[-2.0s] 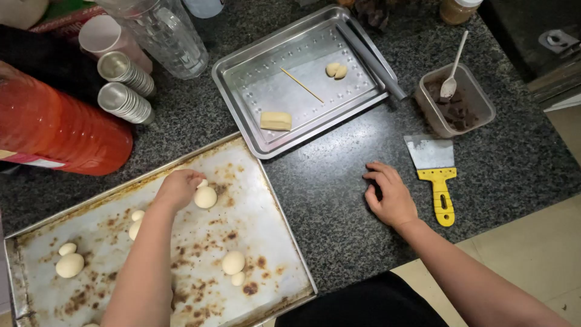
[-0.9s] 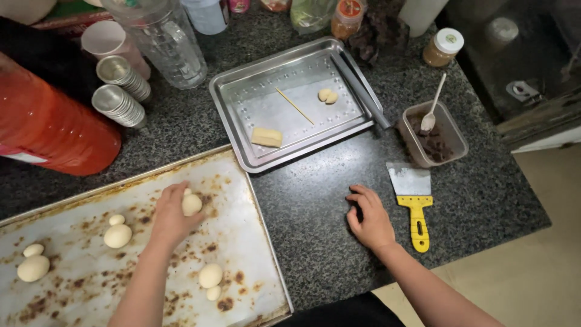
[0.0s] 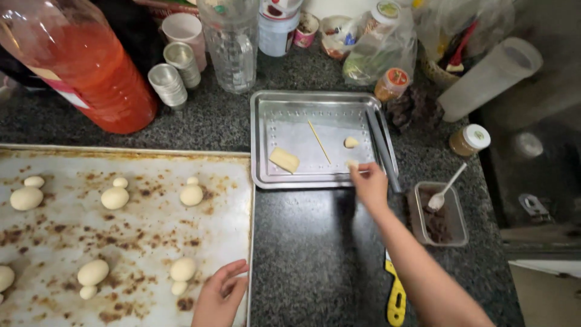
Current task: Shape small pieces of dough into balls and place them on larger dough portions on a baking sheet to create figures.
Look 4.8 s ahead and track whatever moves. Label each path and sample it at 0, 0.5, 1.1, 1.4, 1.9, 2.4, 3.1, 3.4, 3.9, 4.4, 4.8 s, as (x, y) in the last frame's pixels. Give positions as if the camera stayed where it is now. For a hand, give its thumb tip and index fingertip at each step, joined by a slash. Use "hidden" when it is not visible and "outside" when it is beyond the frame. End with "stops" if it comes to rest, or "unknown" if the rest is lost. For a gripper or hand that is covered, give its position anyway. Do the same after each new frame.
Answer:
small lump of dough: (352, 165) (286, 322) outside outside outside outside outside outside outside outside outside
tiny dough ball: hidden hidden hidden hidden (258, 303) (245, 311) (242, 303) (244, 313) (246, 301) (247, 314) (242, 299)
left hand: (245, 278)/(244, 264) (292, 301)/(302, 291) outside outside (240, 312)/(255, 300) (239, 304)/(252, 307) (238, 308)/(240, 295) (236, 313)/(241, 288) (240, 306)/(248, 293) (238, 318)/(248, 294) (236, 311)/(241, 290)
right hand: (352, 168)/(357, 171) (285, 323)/(292, 290) outside (274, 294)/(269, 298) (253, 310)/(269, 300) (250, 318)/(247, 286) (246, 312)/(240, 301) (250, 317)/(250, 313) (249, 310)/(240, 302) (249, 321)/(242, 305) (246, 307)/(240, 300)

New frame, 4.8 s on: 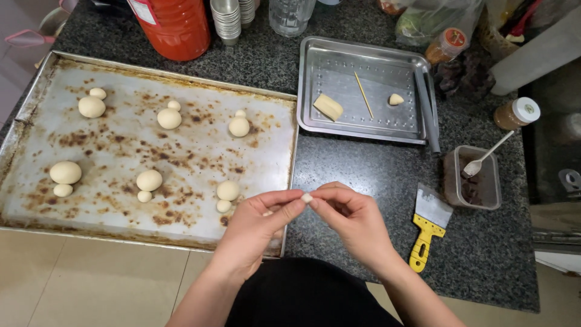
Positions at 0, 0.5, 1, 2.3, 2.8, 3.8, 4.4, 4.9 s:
small lump of dough: (268, 213) (269, 238) (264, 210) hidden (272, 209) (265, 211) (221, 208) hidden
tiny dough ball: (307, 197) (306, 208) (301, 194) (288, 180) (298, 185) (304, 196) (243, 198) (216, 199)
left hand: (303, 205)/(304, 193) (299, 206)/(299, 197) (302, 202)/(302, 189) (291, 186)/(302, 181) (298, 195)/(305, 186) (298, 196)/(305, 200) (244, 191)/(244, 181) (216, 206)/(214, 199)
right hand: (311, 204)/(304, 198) (308, 209)/(308, 202) (317, 193)/(305, 202) (303, 203)/(293, 187) (304, 191)/(294, 180) (299, 208)/(296, 191) (292, 213)/(298, 173) (309, 209)/(308, 188)

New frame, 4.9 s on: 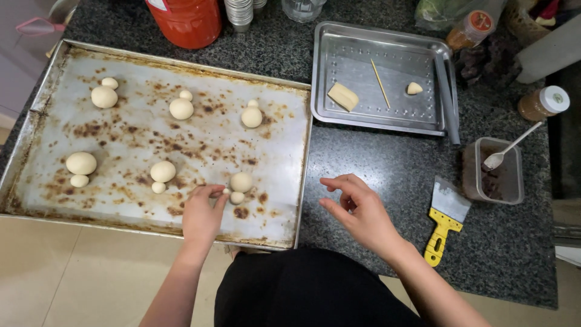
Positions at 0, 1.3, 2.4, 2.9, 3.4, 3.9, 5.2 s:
small lump of dough: hidden (283, 219) hidden (278, 210) (284, 212) (290, 215) (325, 205)
left hand: (226, 197)/(224, 190) (277, 190)/(295, 195) (314, 201)/(320, 196) (321, 204)/(326, 194) (318, 193)/(327, 179) (291, 183)/(288, 203) (320, 201)/(331, 213)
right hand: (322, 202)/(321, 181) (318, 202)/(312, 186) (330, 198)/(321, 196) (330, 195)/(324, 194) (344, 185)/(341, 188) (353, 193)/(355, 155) (321, 211)/(320, 192)

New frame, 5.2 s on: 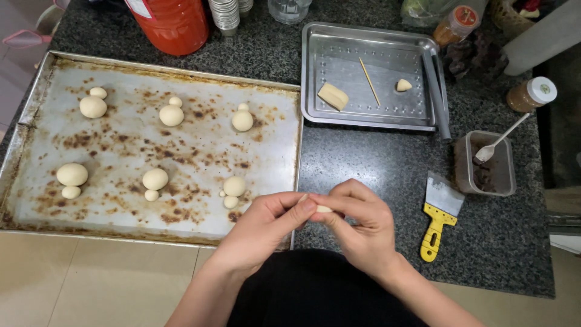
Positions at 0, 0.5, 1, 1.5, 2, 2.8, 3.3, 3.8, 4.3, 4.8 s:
small lump of dough: (318, 207) (309, 193) (276, 190) hidden hidden hidden hidden hidden (273, 204) hidden
tiny dough ball: hidden (335, 191) (355, 161) (311, 194) (310, 198) (316, 196) (306, 182) (313, 197) (308, 185) (314, 200)
left hand: (312, 203)/(325, 215) (321, 197)/(324, 207) (285, 198)/(305, 172) (304, 191)/(306, 180) (306, 188)/(310, 197) (308, 193)/(315, 176) (304, 188)/(307, 181) (306, 194)/(312, 191) (307, 192)/(306, 184) (304, 197)/(307, 187)
right hand: (314, 213)/(313, 194) (329, 191)/(326, 202) (350, 165)/(347, 146) (317, 202)/(316, 182) (316, 202)/(315, 200) (322, 194)/(320, 187) (318, 186)/(304, 178) (313, 198)/(301, 190) (318, 189)/(305, 188) (316, 203)/(306, 202)

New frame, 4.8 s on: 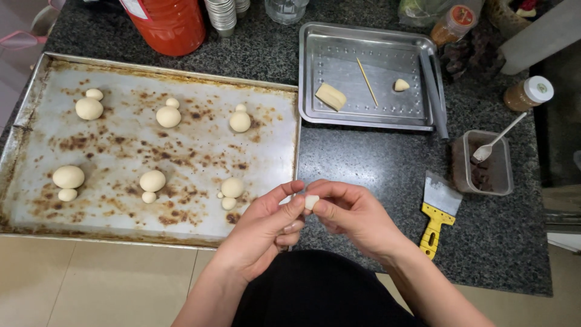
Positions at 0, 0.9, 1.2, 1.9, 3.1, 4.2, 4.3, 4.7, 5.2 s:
tiny dough ball: (311, 202) (306, 193) (307, 188) (292, 185) (316, 201) (205, 177) (212, 180) (219, 178) (222, 179)
left hand: (302, 198)/(305, 188) (305, 200)/(310, 194) (299, 199)/(313, 207) (295, 188)/(308, 195) (305, 200)/(313, 212) (209, 183)/(208, 176) (214, 185)/(216, 176) (218, 185)/(221, 178) (214, 181)/(219, 174)
right hand: (314, 204)/(303, 203) (312, 202)/(312, 200) (307, 197)/(313, 190) (317, 192)/(312, 184) (310, 213)/(304, 194) (306, 209)/(306, 188) (308, 209)/(306, 190) (315, 206)/(312, 191) (314, 206)/(310, 193)

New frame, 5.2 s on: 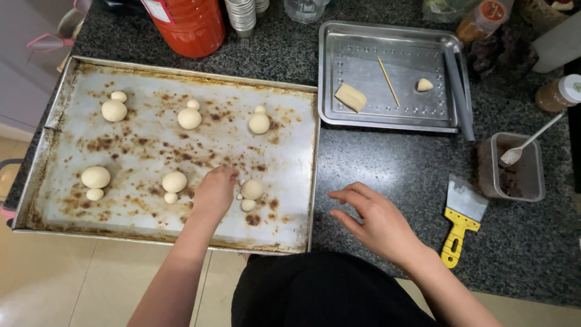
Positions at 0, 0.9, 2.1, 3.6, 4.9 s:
small lump of dough: hidden (327, 198) (327, 217) hidden hidden
tiny dough ball: hidden hidden (342, 207) (341, 196) (342, 191)
left hand: (232, 181)/(236, 175) (319, 196)/(317, 178) (332, 209)/(342, 213) (332, 189)/(344, 198) (334, 192)/(341, 192)
right hand: (334, 211)/(330, 198) (322, 212)/(323, 183) (337, 209)/(333, 205) (341, 204)/(337, 188) (345, 193)/(341, 192)

